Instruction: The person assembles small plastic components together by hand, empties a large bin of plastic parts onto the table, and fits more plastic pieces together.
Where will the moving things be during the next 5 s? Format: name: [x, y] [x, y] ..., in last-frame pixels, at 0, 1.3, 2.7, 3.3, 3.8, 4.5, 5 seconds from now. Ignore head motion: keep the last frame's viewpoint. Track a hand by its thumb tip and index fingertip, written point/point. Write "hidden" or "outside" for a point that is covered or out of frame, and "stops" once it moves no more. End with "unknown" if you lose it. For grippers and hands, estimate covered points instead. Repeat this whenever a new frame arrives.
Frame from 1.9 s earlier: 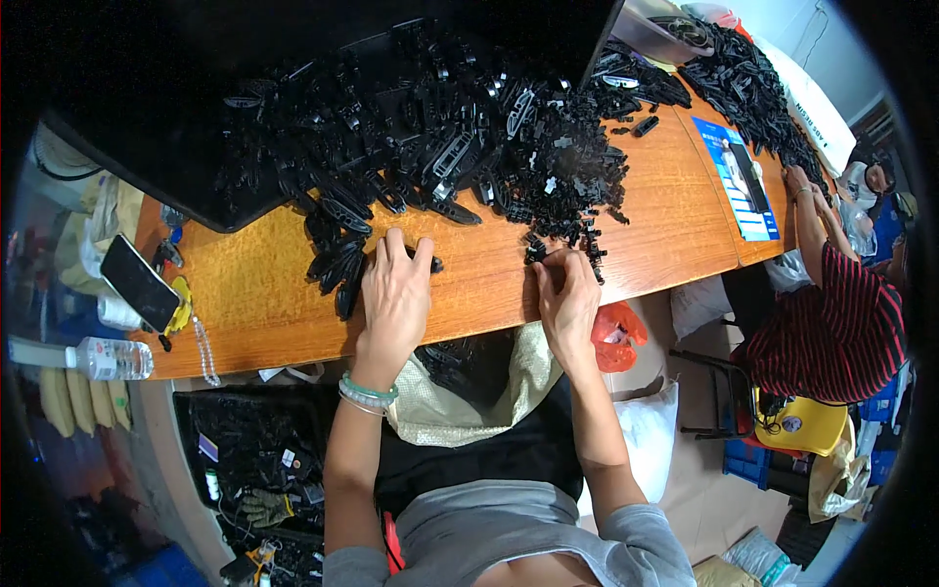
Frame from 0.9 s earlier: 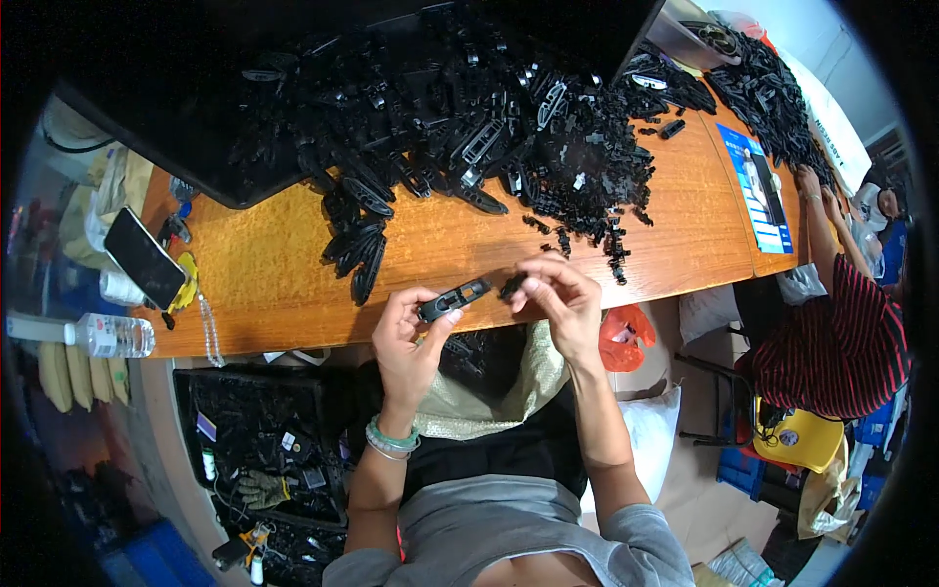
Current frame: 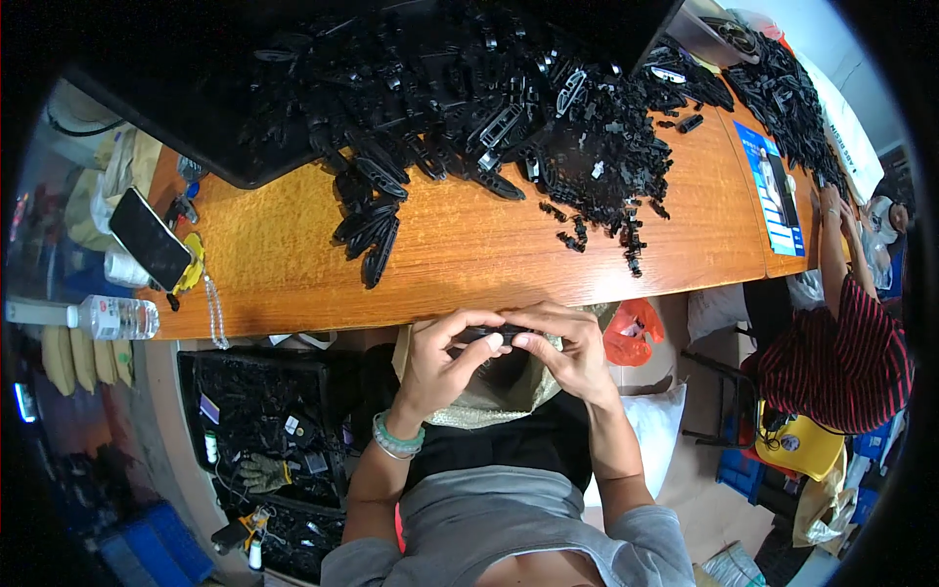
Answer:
black oblong plastic shell: [379, 252] [491, 316] hidden hidden hidden hidden hidden
small black plastic clip: [553, 211] [513, 292] hidden hidden hidden hidden hidden
black oblong plastic shell: hidden [375, 225] [375, 225] [501, 287] [495, 305] hidden hidden
small black plastic clip: [571, 242] [571, 242] [571, 242] [559, 278] [527, 293] hidden hidden
black oblong plastic shell: hidden hidden hidden [371, 225] [371, 225] [374, 230] [481, 285]
left hand: [489, 335]/[491, 325] [497, 327]/[492, 303] [384, 245]/[370, 226] [494, 297]/[493, 275] [509, 314]/[510, 293] [371, 234]/[355, 229] [477, 298]/[466, 281]
right hand: [515, 340]/[509, 317] [531, 304]/[532, 291] [568, 286]/[563, 274] [568, 274]/[560, 256] [531, 312]/[533, 292] [582, 222]/[587, 213] [570, 268]/[565, 252]

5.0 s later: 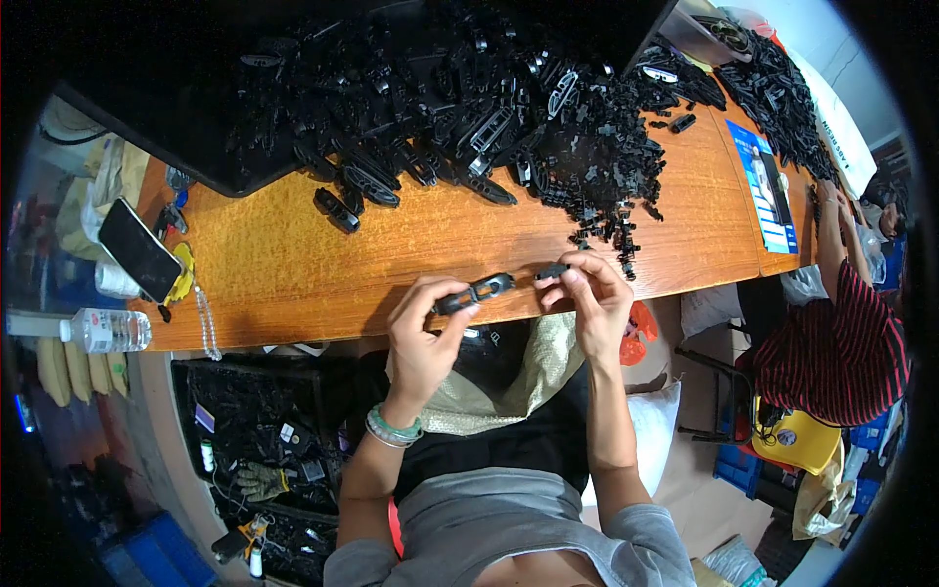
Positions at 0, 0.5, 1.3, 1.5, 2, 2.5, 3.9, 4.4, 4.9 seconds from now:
black oblong plastic shell: [474, 293] [502, 311] [496, 359] hidden hidden hidden hidden hidden hidden
small black plastic clip: [552, 271] [519, 310] hidden hidden hidden hidden hidden hidden hidden
black oblong plastic shell: hidden hidden hidden hidden [308, 247] [499, 309] hidden hidden hidden
small black plastic clip: hidden hidden hidden hidden [567, 266] [539, 302] hidden hidden hidden
black oblong plastic shell: hidden hidden hidden hidden [376, 210] [376, 210] [427, 238] [477, 273] [517, 299]
left hand: [470, 306]/[458, 289] [510, 318]/[495, 272] [452, 314]/[465, 305] [346, 205]/[314, 200] [316, 245]/[295, 240] [494, 328]/[491, 296] [410, 246]/[408, 222] [468, 281]/[470, 265] [504, 311]/[503, 284]
right hand: [564, 272]/[558, 257] [530, 309]/[526, 294] [525, 346]/[521, 327] [586, 257]/[585, 251] [580, 261]/[577, 243] [550, 309]/[552, 294] [588, 265]/[599, 247] [596, 284]/[611, 276] [605, 291]/[596, 274]

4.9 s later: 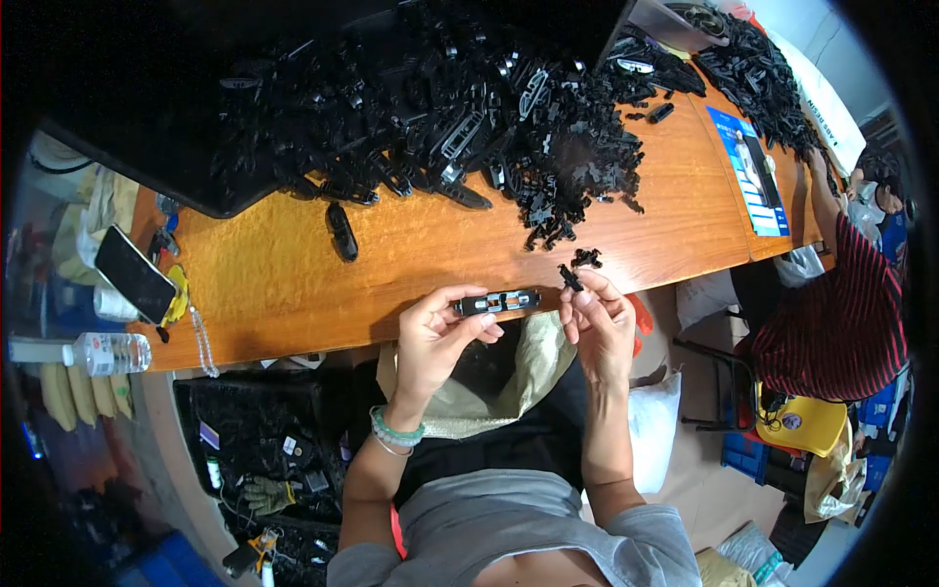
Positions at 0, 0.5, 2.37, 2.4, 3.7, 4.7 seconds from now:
small black plastic clip: [571, 279] [529, 305] hidden hidden hidden hidden
black oblong plastic shell: [342, 232] [342, 232] [460, 281] [462, 282] [475, 318] hidden
small black plastic clip: hidden hidden [608, 243] [610, 243] [503, 317] hidden
left hand: [485, 315]/[483, 288] [494, 332]/[490, 310] [463, 305]/[444, 298] [465, 306]/[447, 299] [495, 329]/[479, 308] [345, 207]/[347, 182]
right hand: [587, 288]/[577, 272] [538, 312]/[543, 307] [608, 246]/[609, 241] [611, 245]/[612, 239] [517, 313]/[519, 305] [582, 268]/[574, 254]

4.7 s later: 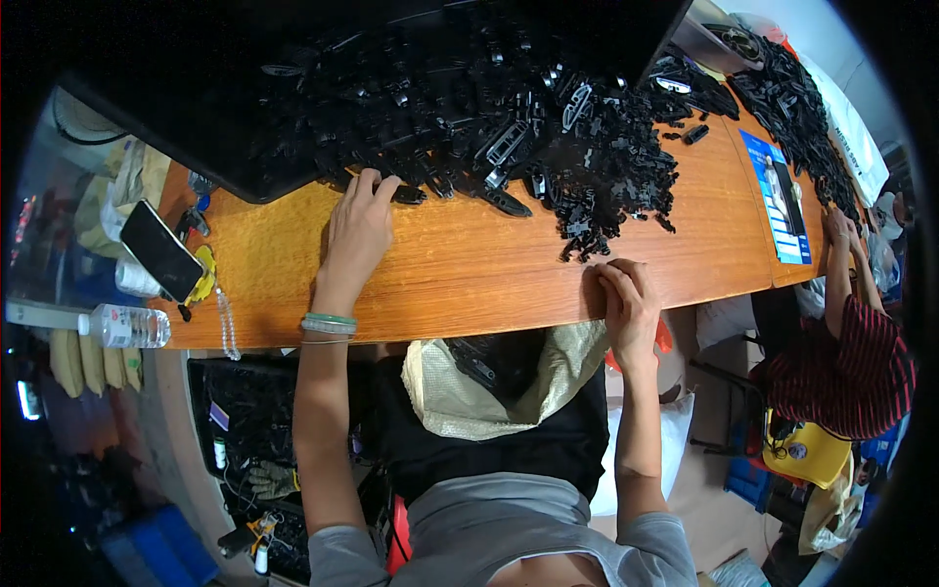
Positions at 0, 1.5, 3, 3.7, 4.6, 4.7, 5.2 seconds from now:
black oblong plastic shell: [506, 203] [506, 203] [518, 317] [519, 351] hidden hidden hidden
black oblong plastic shell: hidden hidden [446, 208] [446, 208] [483, 270] [487, 274] [518, 316]
small black plastic clip: hidden hidden hidden hidden hidden [582, 230] [531, 289]
left hand: [383, 202]/[387, 178] [510, 288]/[514, 277] [526, 331]/[530, 301] [508, 341]/[518, 329] [476, 276]/[463, 259] [480, 285]/[469, 266] [506, 320]/[500, 296]
right hand: [612, 282]/[606, 267] [574, 315]/[566, 303] [558, 322]/[555, 309] [546, 348]/[537, 330] [587, 233]/[587, 225] [586, 236]/[586, 231] [542, 298]/[542, 291]

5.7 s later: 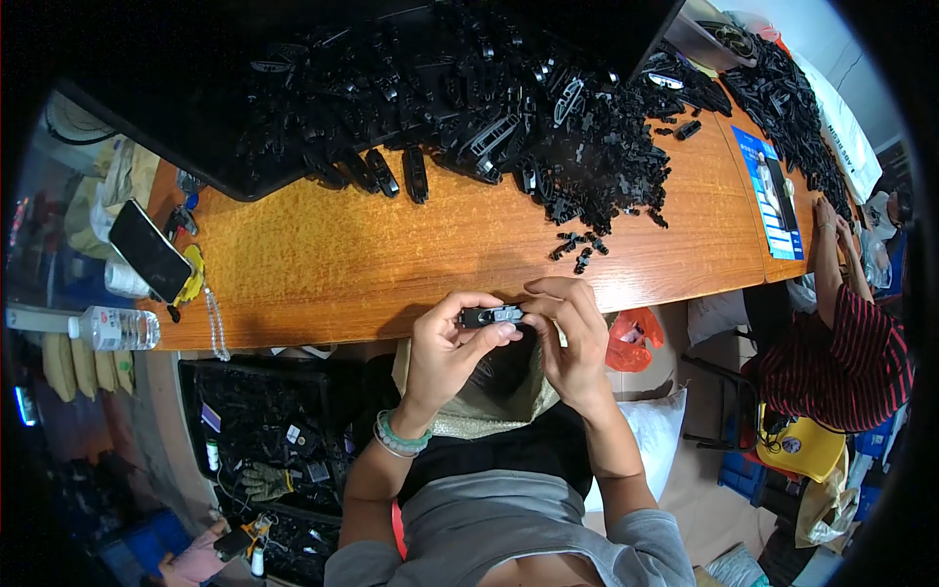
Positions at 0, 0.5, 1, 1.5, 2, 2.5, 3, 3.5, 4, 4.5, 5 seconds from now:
black oblong plastic shell: [415, 173] [415, 173] [423, 192] [510, 302] [508, 313] [504, 312] hidden hidden hidden hidden hidden
small black plastic clip: hidden hidden hidden [542, 292] [528, 313] [520, 310] hidden hidden hidden hidden hidden
black oblong plastic shell: hidden hidden hidden hidden hidden hidden hidden hidden [485, 213] [489, 265] hidden
small black plastic clip: hidden hidden hidden hidden hidden hidden hidden hidden [556, 218] [522, 259] hidden
left hand: [504, 330]/[500, 306] [470, 268]/[468, 259] [427, 214]/[417, 197] [503, 313]/[502, 284] [514, 328]/[506, 295] [511, 327]/[502, 305] [500, 313]/[497, 289] [500, 157]/[498, 141] [470, 219]/[466, 196] [504, 278]/[496, 260] [476, 294]/[481, 277]
right hand: [528, 315]/[531, 297] [549, 318]/[540, 306] [586, 229]/[584, 217] [563, 288]/[562, 282] [545, 313]/[546, 309] [539, 315]/[541, 302] [545, 315]/[537, 299] [556, 217]/[559, 212] [559, 229]/[560, 215] [534, 276]/[528, 255] [540, 315]/[533, 301]

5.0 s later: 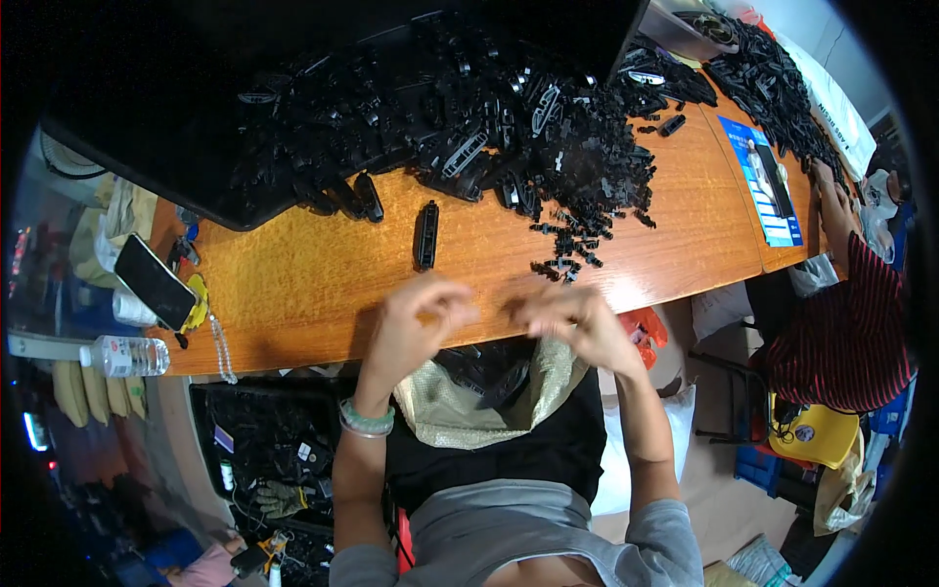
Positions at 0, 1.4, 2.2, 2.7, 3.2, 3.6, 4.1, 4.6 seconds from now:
black oblong plastic shell: [425, 235] [492, 316] hidden hidden hidden hidden hidden hidden
black oblong plastic shell: hidden hidden [486, 191] [475, 273] [479, 293] [495, 305] [490, 326] hidden
small black plastic clip: hidden hidden hidden hidden [533, 258] [505, 309] [510, 322] hidden
left hand: [467, 308]/[471, 291] [497, 327]/[505, 306] [486, 210]/[479, 198] [457, 273]/[465, 261] [478, 306]/[472, 280] [492, 316]/[486, 279] [495, 335]/[493, 314] [434, 275]/[428, 268]
right hand: [531, 324]/[524, 311] [523, 324]/[521, 298] [574, 232]/[574, 220] [563, 240]/[560, 224] [550, 268]/[550, 254] [521, 312]/[517, 295] [518, 337]/[511, 315] [504, 330]/[505, 321]

